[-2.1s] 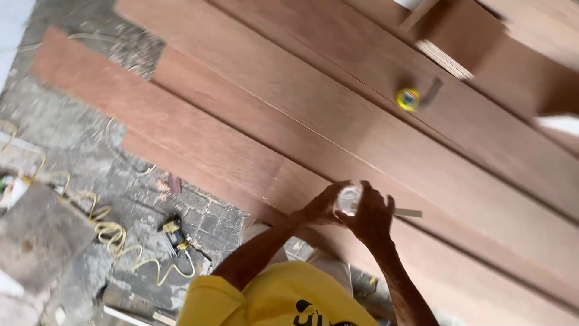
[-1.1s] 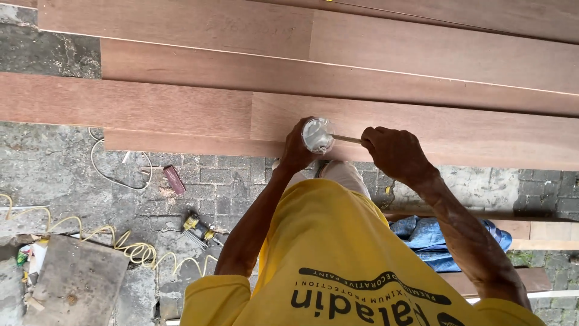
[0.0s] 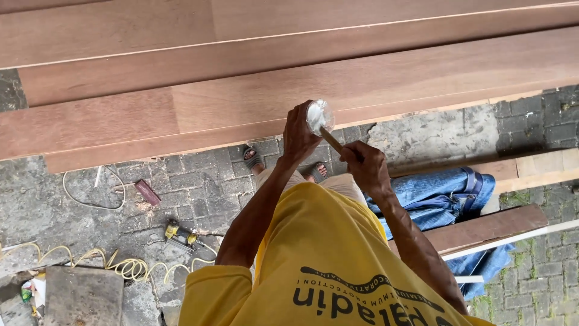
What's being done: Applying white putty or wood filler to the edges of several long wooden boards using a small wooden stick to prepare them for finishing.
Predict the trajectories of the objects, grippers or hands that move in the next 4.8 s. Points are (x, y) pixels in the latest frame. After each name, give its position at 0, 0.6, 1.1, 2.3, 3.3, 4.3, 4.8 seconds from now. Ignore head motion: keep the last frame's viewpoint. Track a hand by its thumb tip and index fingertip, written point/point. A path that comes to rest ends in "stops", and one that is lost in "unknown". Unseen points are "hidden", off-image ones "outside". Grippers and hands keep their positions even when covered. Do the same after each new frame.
clear plastic cup of white putty: (318, 117) (368, 101) (381, 18) outside stops
small wooden stick: (334, 143) (456, 167) (555, 191) (462, 88) (542, 86) outside outside
long plywood board: (371, 83) (371, 83) (371, 83) (366, 103) (377, 105) (379, 114) (381, 114)
left hand: (324, 131)/(313, 103) (376, 116)/(364, 89) (393, 29)/(378, 10) (394, 63)/(387, 55) (405, 85)/(409, 55) (403, 106)/(400, 97) (400, 107)/(398, 102)
right hand: (344, 149)/(340, 155) (434, 181)/(436, 175) (533, 186)/(514, 205) (450, 94)/(447, 103) (524, 90)/(514, 104) outside outside

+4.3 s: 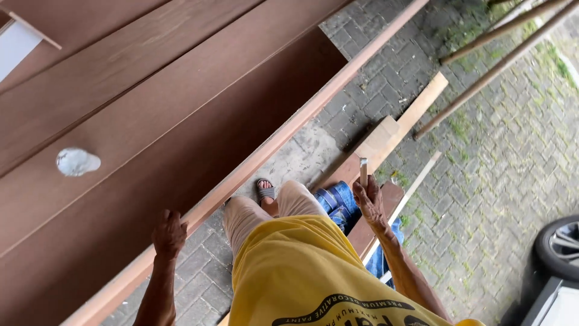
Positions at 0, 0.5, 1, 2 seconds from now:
long plywood board: (204, 210) (206, 208) (191, 225) (192, 218)

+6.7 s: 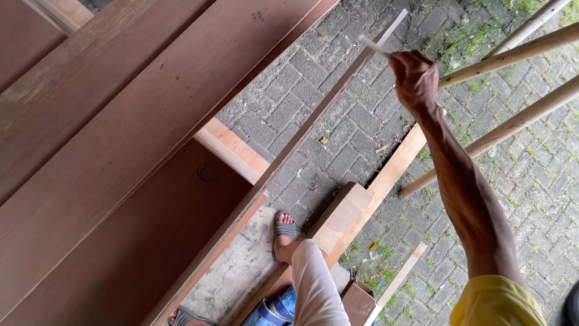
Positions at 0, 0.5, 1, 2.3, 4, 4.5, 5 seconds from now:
small wooden stick: (377, 48) (358, 76) (242, 201) outside (331, 141) (333, 116) (339, 104)
long plywood board: (176, 294) (154, 320) outside outside hidden hidden outside
left hand: (258, 323)/(241, 317) outside/(209, 325) outside outside unknown
right hand: (391, 61)/(387, 66) (374, 88)/(371, 89) (253, 205)/(248, 199) outside (345, 144)/(340, 141) (347, 124)/(342, 124) (350, 107)/(352, 114)

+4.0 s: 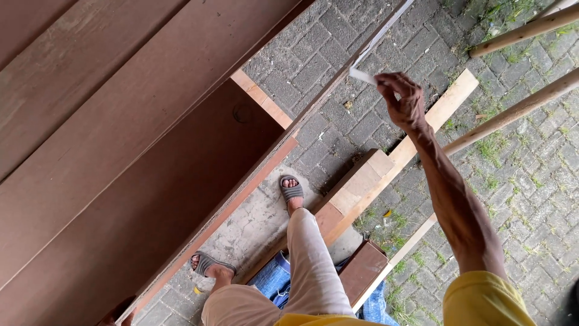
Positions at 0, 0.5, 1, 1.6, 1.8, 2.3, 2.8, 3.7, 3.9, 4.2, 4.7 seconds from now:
small wooden stick: (366, 78) (372, 48) (379, 35) (346, 66) (333, 97) (322, 97) (294, 123) (247, 204) (266, 160) (211, 237) outside
long plywood board: hidden hidden (141, 300) (136, 298) (134, 305) (137, 301) (136, 300) (136, 300) (136, 297) (142, 290) outside
right hand: (381, 81)/(375, 78) (386, 56)/(380, 57) (391, 38)/(391, 47) (356, 68)/(359, 77) (346, 104)/(342, 107) (334, 109)/(332, 112) (305, 131)/(304, 129) (264, 209)/(261, 207) (280, 171)/(278, 170) (228, 244)/(224, 241) outside

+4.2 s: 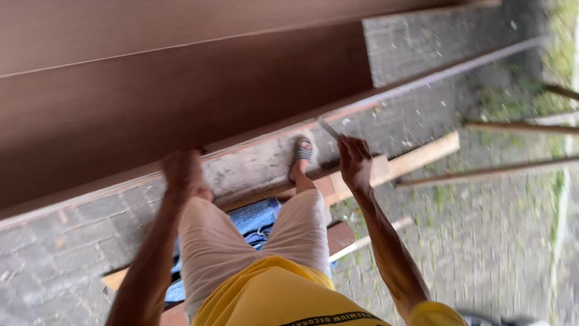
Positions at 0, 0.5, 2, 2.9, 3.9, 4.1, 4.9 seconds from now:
small wooden stick: (330, 129) (107, 71) (142, 102) (352, 122) (330, 130) (362, 110) (346, 109)
long plywood board: (204, 152) (154, 168) (132, 176) (120, 175) stops
left hand: (199, 157)/(199, 160) (167, 162)/(168, 170) (121, 181)/(128, 183) (111, 186)/(116, 169) (116, 185)/(121, 169) (116, 183)/(121, 169) (118, 185)/(110, 180)
right hand: (344, 141)/(341, 137) (130, 77)/(123, 72) (159, 116)/(156, 122) (361, 131)/(358, 125) (346, 137)/(343, 136) (369, 118)/(368, 126) (348, 122)/(347, 122)

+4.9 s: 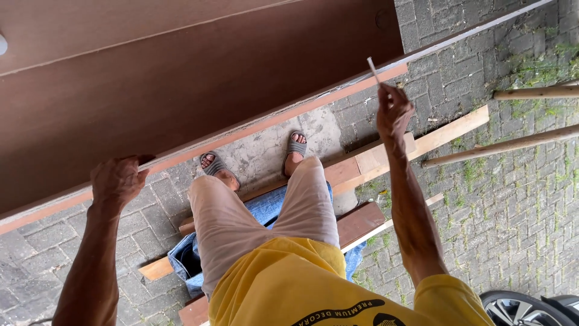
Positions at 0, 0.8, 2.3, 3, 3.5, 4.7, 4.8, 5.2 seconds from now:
small wooden stick: (375, 73) (287, 126) (237, 157) outside outside outside outside (250, 141)
long plywood board: (152, 162) (153, 160) (153, 159) (68, 188) (69, 196) (26, 205) (25, 200) (34, 202)
left hand: (148, 171)/(140, 166) (150, 168)/(144, 171) (141, 167)/(142, 172) (68, 203)/(50, 203) (58, 204)/(59, 210) (18, 221)/(14, 218) (11, 218)/(8, 218) (25, 209)/(3, 214)
right hand: (378, 87)/(376, 87) (302, 131)/(299, 129) (248, 162)/(246, 158) (24, 68)/(23, 63) outside outside outside (250, 156)/(250, 150)

